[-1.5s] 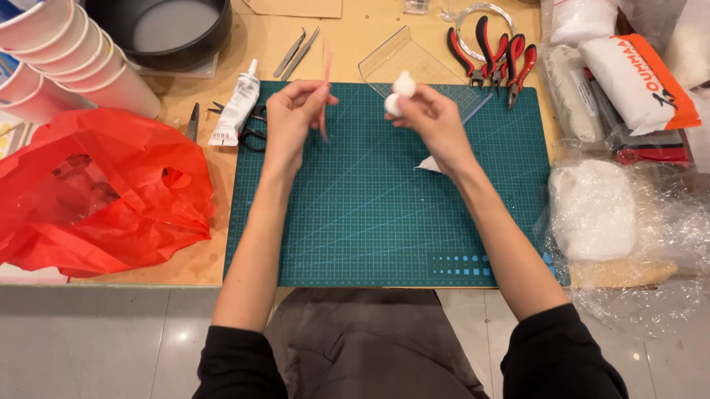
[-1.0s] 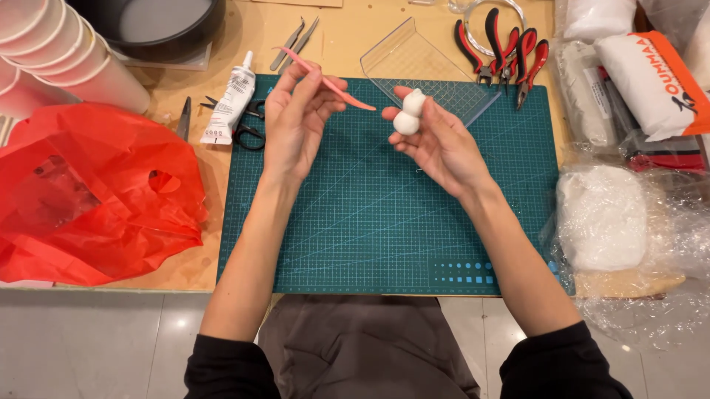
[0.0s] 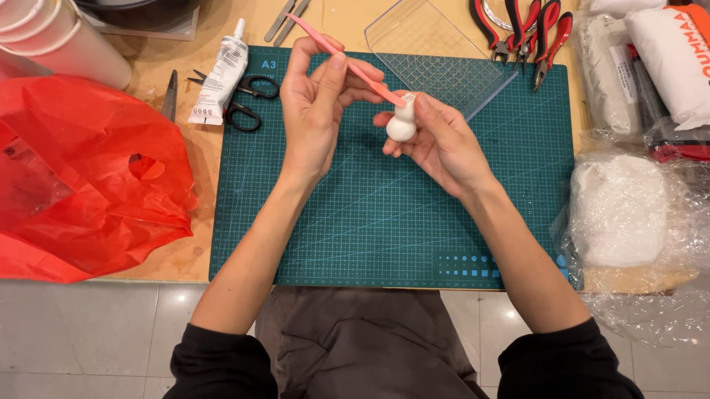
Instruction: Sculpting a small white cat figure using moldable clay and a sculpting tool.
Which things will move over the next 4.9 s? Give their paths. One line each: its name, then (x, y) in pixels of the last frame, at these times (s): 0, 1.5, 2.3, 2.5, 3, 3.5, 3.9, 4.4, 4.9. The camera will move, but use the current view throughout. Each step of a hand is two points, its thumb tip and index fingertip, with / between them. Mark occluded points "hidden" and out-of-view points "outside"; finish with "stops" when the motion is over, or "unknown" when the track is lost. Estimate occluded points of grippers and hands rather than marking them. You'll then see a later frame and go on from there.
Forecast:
pink sculpting tool: (347, 62) (340, 64) (337, 63) (340, 64) (316, 61) (364, 92) (373, 105) (374, 106) (355, 92)
left hand: (337, 58)/(341, 48) (329, 57)/(335, 48) (325, 57)/(331, 50) (330, 59)/(335, 53) (306, 51)/(308, 43) (385, 95)/(390, 81) (385, 103)/(387, 93) (385, 106)/(386, 96) (377, 89)/(383, 78)
right hand: (422, 96)/(388, 97) (423, 100)/(387, 92) (412, 112)/(394, 85) (411, 115)/(395, 86) (412, 111)/(401, 80) (404, 115)/(395, 82) (401, 115)/(394, 86) (398, 119)/(396, 88) (403, 116)/(389, 90)

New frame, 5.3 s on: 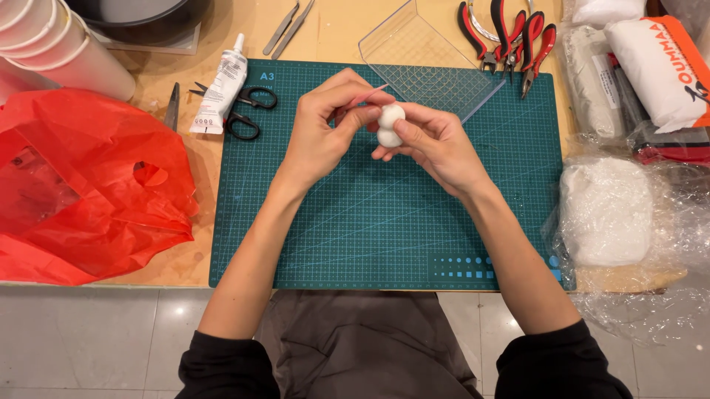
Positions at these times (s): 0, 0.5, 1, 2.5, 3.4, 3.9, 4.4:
pink sculpting tool: (355, 102) (358, 105) (352, 106) (351, 105) (321, 94) (300, 136) (300, 136)
white clay cat figure: (390, 125) (390, 126) (392, 125) (392, 125) (396, 105) (386, 115) (385, 110)
left hand: (375, 110)/(388, 101) (376, 112)/(388, 104) (373, 105)/(382, 96) (370, 105)/(376, 94) (328, 88)/(328, 83) (379, 134)/(376, 107) (380, 122)/(378, 105)
right hand: (400, 122)/(375, 112) (398, 122)/(374, 109) (401, 120)/(378, 104) (401, 121)/(379, 108) (398, 107)/(395, 88) (389, 122)/(388, 100) (395, 125)/(397, 110)

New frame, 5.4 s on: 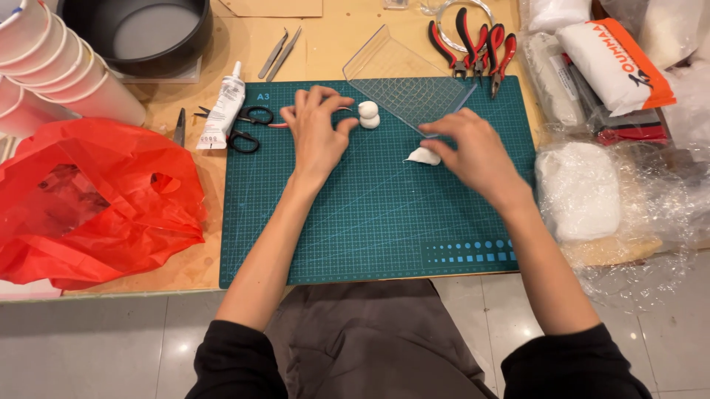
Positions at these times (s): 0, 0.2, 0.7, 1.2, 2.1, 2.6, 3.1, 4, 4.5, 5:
small white clay scrap: (424, 156) (425, 155) (427, 167) (431, 168) (432, 158) (433, 166) (410, 163) stops
left hand: (356, 123)/(350, 105) (380, 124)/(378, 120) (414, 149)/(417, 145) (416, 152)/(416, 153) (377, 115)/(380, 130) (356, 102)/(361, 106) (354, 104)/(358, 104) (373, 117)/(381, 103) (363, 112)/(374, 96) (366, 112)/(374, 97)
right hand: (424, 147)/(422, 129) (419, 166)/(418, 148) (423, 154)/(414, 154) (428, 156)/(414, 158) (416, 157)/(410, 151) (417, 163)/(411, 154) (395, 102)/(379, 102) (387, 118)/(369, 123) (397, 112)/(377, 111) (389, 122)/(380, 119)

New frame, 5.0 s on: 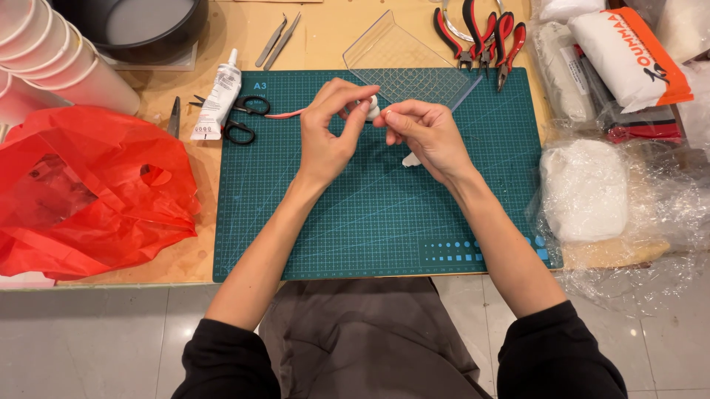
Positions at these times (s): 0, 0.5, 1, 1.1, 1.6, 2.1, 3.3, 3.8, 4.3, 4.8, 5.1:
small white clay scrap: (412, 160) (412, 160) (412, 160) (412, 160) (412, 160) (412, 160) (412, 160) (412, 160) (412, 160) (412, 158) (417, 143)
tiny white clay bit: (383, 112) (388, 114) (387, 112) (386, 112) (383, 112) (386, 114) (389, 110) (386, 109) (358, 101) (365, 94) (396, 123)
left hand: (367, 105)/(376, 89) (379, 117)/(387, 106) (380, 117)/(387, 107) (380, 118)/(384, 110) (378, 113)/(378, 110) (378, 115)/(384, 116) (380, 118)/(383, 109) (380, 115)/(377, 111) (353, 98)/(353, 98) (359, 93)/(358, 91) (392, 133)/(389, 127)
right hand: (391, 116)/(382, 113) (390, 119)/(383, 118) (391, 118)/(383, 112) (390, 119)/(382, 114) (388, 117)/(380, 115) (393, 117)/(383, 123) (397, 110)/(381, 118) (396, 113)/(378, 117) (404, 101)/(389, 103) (405, 176)/(399, 153) (422, 130)/(411, 127)

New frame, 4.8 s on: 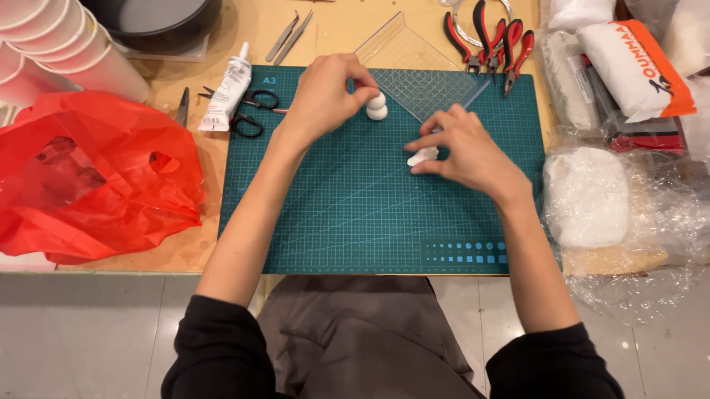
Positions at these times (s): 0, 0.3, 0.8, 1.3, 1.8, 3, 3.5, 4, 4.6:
small white clay scrap: (423, 156) (429, 141) (435, 171) (429, 178) (434, 185) (423, 165) stops
tiny white clay bit: (378, 92) (408, 121) (424, 152) (422, 160) (419, 168) (356, 100) (393, 123) (398, 110) (403, 96)
left hand: (373, 91)/(372, 89) (404, 130)/(401, 125) (423, 155)/(420, 147) (409, 166)/(401, 160) (413, 172)/(418, 164) (351, 91)/(366, 105) (386, 131)/(392, 120) (343, 108)/(349, 89) (380, 93)/(391, 81)
right hand: (414, 175)/(409, 152) (434, 130)/(422, 126) (437, 150)/(429, 152) (419, 164)/(413, 163) (426, 166)/(416, 170) (409, 167)/(413, 150) (406, 128)/(383, 135) (402, 116)/(393, 117) (411, 92)/(394, 98)

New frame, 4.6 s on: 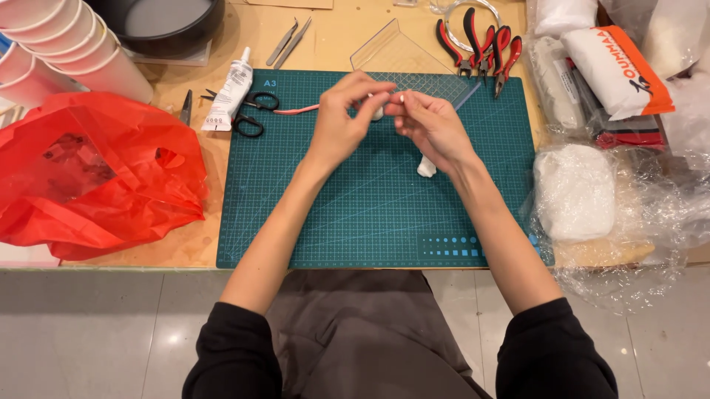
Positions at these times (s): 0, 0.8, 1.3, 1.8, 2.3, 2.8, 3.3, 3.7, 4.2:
tiny white clay bit: (402, 99) (377, 91) (402, 108) stops
left hand: (381, 95)/(390, 84) (376, 90)/(376, 91) (392, 112)/(400, 105) (391, 112)/(396, 107) (398, 113)/(404, 104) (398, 112)/(400, 108) stops
right hand: (409, 95)/(393, 101) (438, 85)/(398, 105) (407, 111)/(391, 116) (406, 113)/(388, 119) (412, 112)/(394, 118) (411, 109)/(392, 118) (412, 108)/(395, 116) stops

